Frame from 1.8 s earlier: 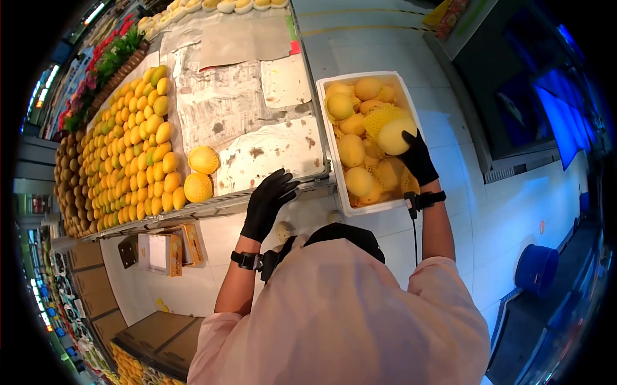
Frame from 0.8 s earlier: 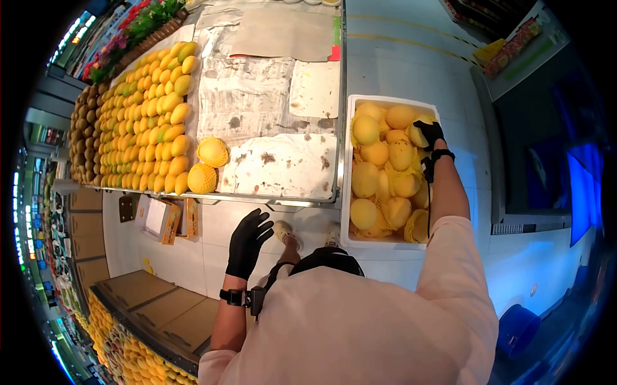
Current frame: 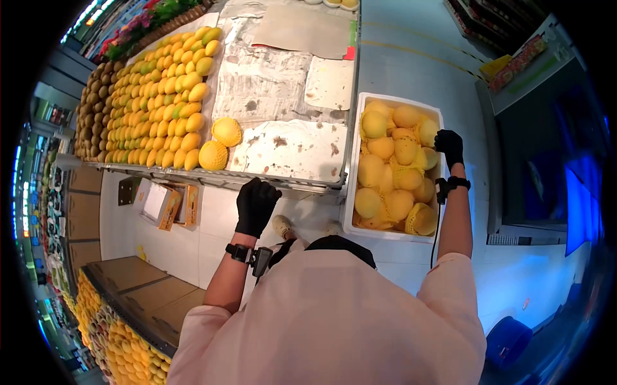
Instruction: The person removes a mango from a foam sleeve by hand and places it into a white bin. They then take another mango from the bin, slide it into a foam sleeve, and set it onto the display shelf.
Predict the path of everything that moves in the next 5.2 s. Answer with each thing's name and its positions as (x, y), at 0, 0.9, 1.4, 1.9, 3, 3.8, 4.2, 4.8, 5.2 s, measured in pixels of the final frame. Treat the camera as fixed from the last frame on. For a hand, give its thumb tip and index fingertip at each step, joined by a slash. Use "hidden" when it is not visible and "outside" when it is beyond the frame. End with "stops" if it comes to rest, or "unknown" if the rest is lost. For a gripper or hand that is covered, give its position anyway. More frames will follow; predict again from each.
round orange-yellow mango: (227, 131) (227, 131) (227, 131) (227, 131) (227, 131) (227, 131) (222, 134) (226, 134) (241, 138)
left hand: (275, 193)/(273, 199) (239, 194)/(241, 208) (228, 203)/(230, 216) (235, 206)/(235, 215) (190, 185)/(191, 193) (167, 193)/(167, 201) (171, 203)/(174, 212) (163, 195)/(163, 206) (192, 194)/(190, 199)
right hand: (437, 133)/(436, 136) (388, 159)/(386, 170) (369, 157)/(367, 162) (347, 155)/(344, 159) (265, 161)/(269, 151) (233, 150)/(217, 123) (230, 144)/(207, 126) (228, 145)/(216, 125) (233, 149)/(237, 121)

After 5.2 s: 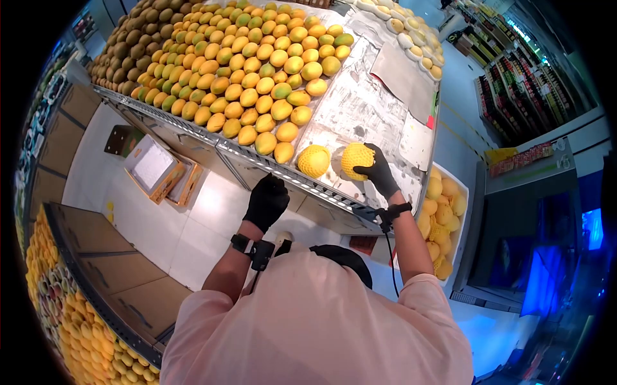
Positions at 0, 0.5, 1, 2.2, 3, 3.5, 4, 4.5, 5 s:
round orange-yellow mango: (359, 161) (395, 183) (411, 191) (392, 186) (399, 193) (403, 195) (420, 194) (430, 192) (420, 200)
yellow foam net sleeve: (357, 162) (393, 184) (408, 192) (387, 197) (384, 202) (384, 198) (389, 203) (367, 190) (373, 198)
left hand: (284, 193)/(279, 197) (353, 209)/(362, 204) (401, 213)/(403, 203) (395, 209)/(392, 186) (394, 219)/(392, 185) (392, 215)/(392, 189) (386, 202)/(379, 198) (354, 189)/(351, 189) (361, 197)/(366, 194)
right hand: (355, 169)/(365, 146) (399, 192)/(401, 171) (401, 206)/(427, 182) (415, 198)/(417, 195) (403, 206)/(410, 174) (404, 202)/(412, 181) (406, 204)/(415, 188) (408, 199)/(418, 187) (416, 204)/(433, 191)

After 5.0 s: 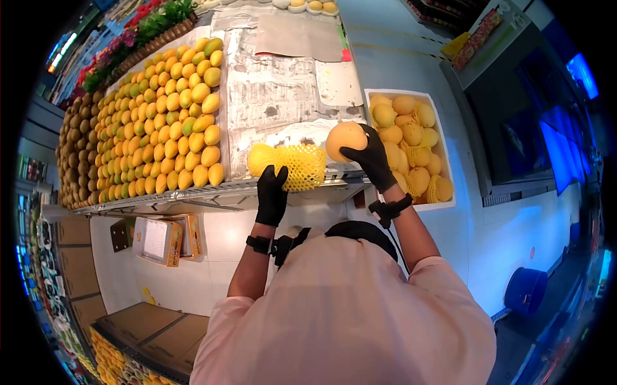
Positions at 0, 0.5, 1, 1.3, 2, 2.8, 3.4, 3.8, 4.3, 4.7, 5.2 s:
round orange-yellow mango: (347, 141) (375, 167) (426, 166) (435, 162) (412, 163) stops
yellow foam net sleeve: (300, 167) (339, 162) (426, 161) (426, 161) (426, 161) hidden hidden hidden hidden hidden hidden
round orange-yellow mango: (262, 160) (262, 160) (262, 160) (262, 160) (262, 160) (262, 160) (262, 160) (259, 159) (269, 155) (287, 136) (310, 134)
yellow foam net sleeve: (262, 161) (262, 161) (262, 161) (262, 161) (262, 161) (262, 161) (262, 161) (259, 161) (268, 159) (287, 138) (310, 141)
left hand: (286, 175)/(286, 170) (334, 168)/(330, 164) (351, 173)/(351, 166) (350, 180)/(350, 174) (340, 187)/(341, 181) (279, 204)/(282, 198) (232, 201)/(237, 197) (209, 208)/(213, 213) (213, 213)/(216, 216) (245, 199)/(239, 183) (302, 157)/(301, 130)
right hand: (341, 149)/(355, 125) (388, 161)/(373, 157) (431, 166)/(428, 157) (440, 161)/(434, 155) (413, 160)/(427, 152) (357, 150)/(353, 151) (281, 165)/(285, 145) (255, 176)/(252, 143) (257, 166)/(260, 138) (281, 133)/(280, 124) (308, 142)/(315, 111)

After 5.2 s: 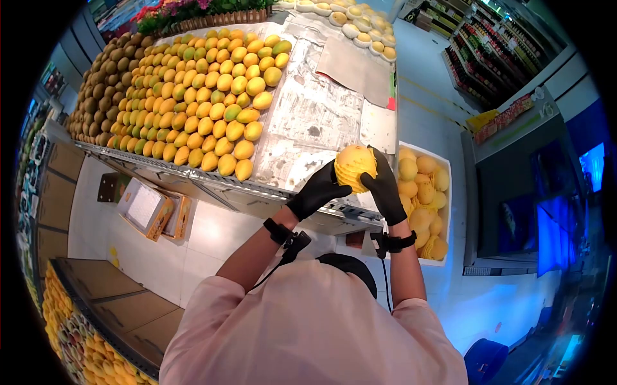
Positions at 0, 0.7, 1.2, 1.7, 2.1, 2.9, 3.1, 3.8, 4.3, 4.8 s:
round orange-yellow mango: (356, 167) (356, 170) (355, 173) (362, 179) (369, 181) (367, 185) (378, 178) (387, 175) (394, 171) (388, 178)
yellow foam net sleeve: (354, 173) (354, 182) (339, 185) (343, 183) (341, 183) (341, 191) (352, 192) (329, 185) (325, 188) (328, 191)
left hand: (350, 186)/(353, 161) (359, 194)/(361, 173) (367, 200)/(347, 154) (359, 201)/(349, 165) (350, 198)/(346, 172) (352, 205)/(348, 176) (356, 206)/(352, 184) (330, 198)/(326, 185) (329, 200)/(326, 186) (336, 203)/(333, 190)
right hand: (357, 175)/(369, 149) (372, 187)/(380, 172) (365, 192)/(377, 162) (354, 197)/(371, 163) (376, 185)/(376, 166) (368, 200)/(375, 170) (366, 193)/(375, 172) (398, 177)/(385, 169) (391, 180)/(397, 162) (377, 190)/(409, 165)

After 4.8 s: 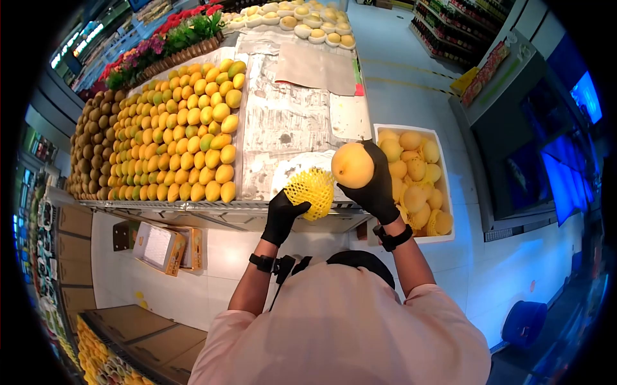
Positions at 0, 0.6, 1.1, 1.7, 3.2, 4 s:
round orange-yellow mango: (353, 166) (381, 160) (402, 169) (397, 208) (441, 196) (441, 201)
yellow foam net sleeve: (310, 193) (306, 192) (312, 191) (349, 195) (427, 191) (427, 191)
left hand: (308, 203)/(305, 191) (307, 201)/(305, 195) (315, 196)/(315, 191) (369, 202)/(368, 193) (336, 218)/(342, 218) (336, 229)/(334, 242)
right hand: (341, 180)/(364, 147) (366, 171)/(370, 155) (389, 179)/(393, 161) (410, 206)/(394, 196) (439, 188)/(438, 195) (452, 202)/(450, 207)

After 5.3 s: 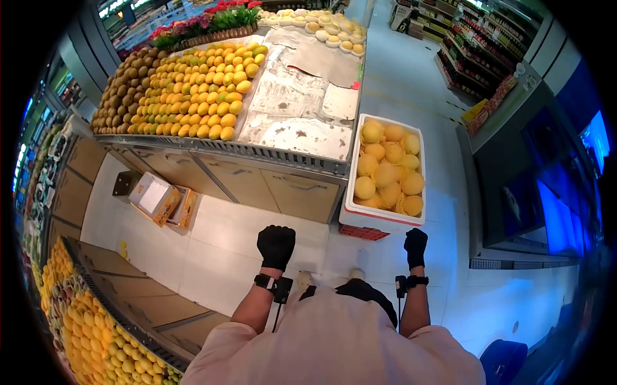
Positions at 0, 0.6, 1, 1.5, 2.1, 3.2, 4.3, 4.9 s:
left hand: (290, 232)/(288, 241) (349, 242)/(343, 253) (379, 253)/(379, 260) (387, 209)/(383, 221) (373, 190)/(377, 200) (436, 216)/(439, 224) (395, 246)/(397, 251) (403, 224)/(406, 225)
right hand: (407, 234)/(407, 238) (445, 242)/(443, 240) (462, 239)/(462, 235) (469, 218)/(468, 217) (472, 179)/(471, 183) (455, 162)/(460, 166) (430, 158)/(429, 157) (414, 136)/(406, 133)

